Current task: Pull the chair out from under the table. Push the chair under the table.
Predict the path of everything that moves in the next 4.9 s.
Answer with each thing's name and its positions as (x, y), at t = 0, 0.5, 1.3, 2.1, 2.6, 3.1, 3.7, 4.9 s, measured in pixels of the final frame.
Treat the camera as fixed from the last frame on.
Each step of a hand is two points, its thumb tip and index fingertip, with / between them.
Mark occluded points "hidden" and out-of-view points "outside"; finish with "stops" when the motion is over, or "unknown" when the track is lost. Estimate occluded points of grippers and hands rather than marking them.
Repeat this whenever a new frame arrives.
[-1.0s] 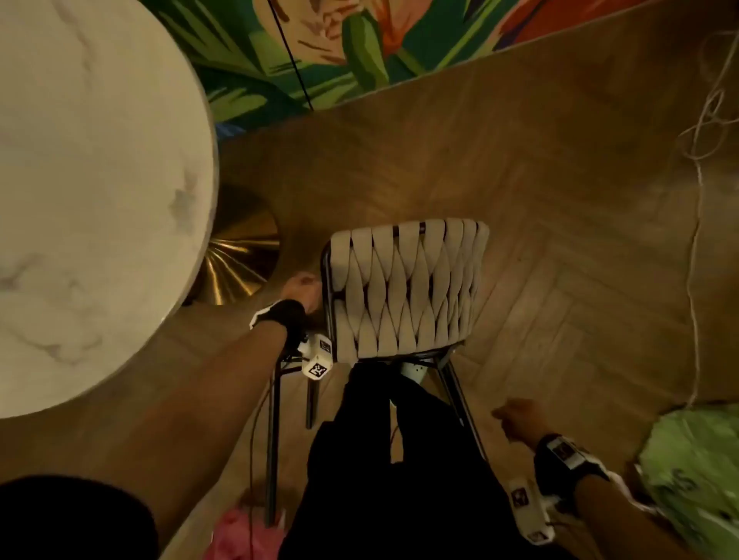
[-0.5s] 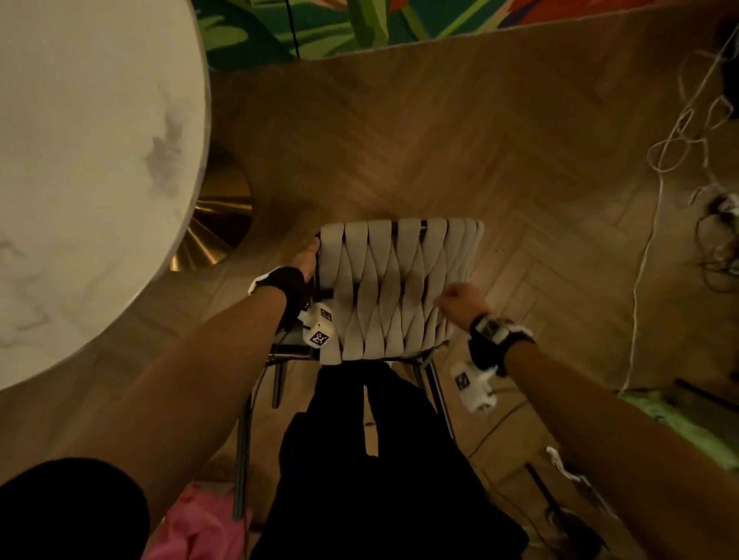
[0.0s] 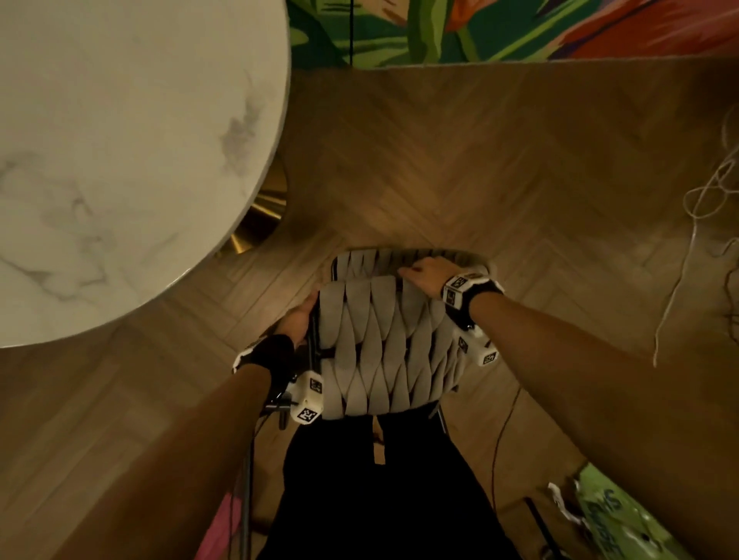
gray chair with woven backrest: (375, 341) (401, 291) (429, 251) (419, 330) (419, 330) (422, 266) (454, 166) (429, 93)
left hand: (320, 276)/(317, 293) (348, 235)/(369, 245) (343, 367)/(334, 384) (271, 512)/(279, 513) (242, 512)/(250, 518) (236, 404)/(242, 409) (231, 365)/(245, 368) (263, 297)/(275, 302)
right hand: (398, 268)/(413, 279) (455, 232)/(482, 259) (432, 375)/(450, 391) (465, 528)/(460, 535) (494, 493)/(469, 485) (474, 378)/(457, 393) (533, 257)/(529, 266) (550, 125)/(552, 139)

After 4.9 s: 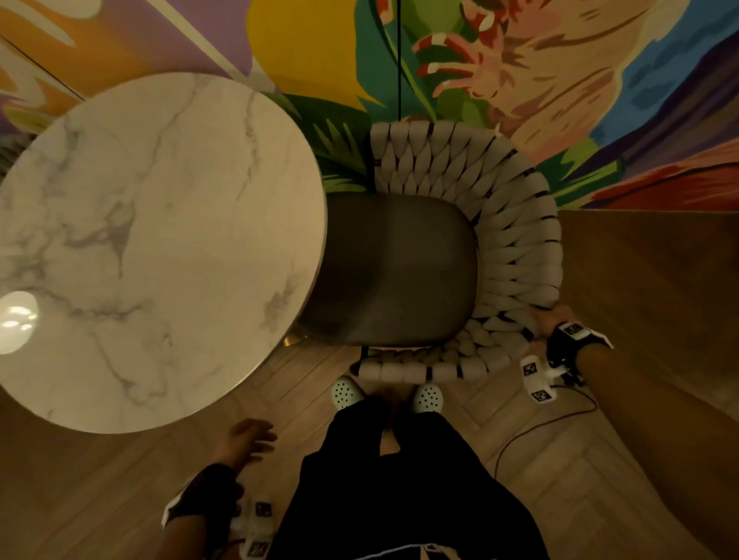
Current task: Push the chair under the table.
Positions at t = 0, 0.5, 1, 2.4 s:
gray chair with woven backrest: (433, 260) (428, 253) (421, 260) (416, 265)
left hand: (263, 427)/(271, 432) (397, 376)/(385, 348) (400, 385)/(388, 375) (353, 387)/(365, 370)
right hand: (525, 307)/(531, 315) (549, 414)/(546, 416) (567, 475)/(561, 483) (495, 343)/(502, 342)

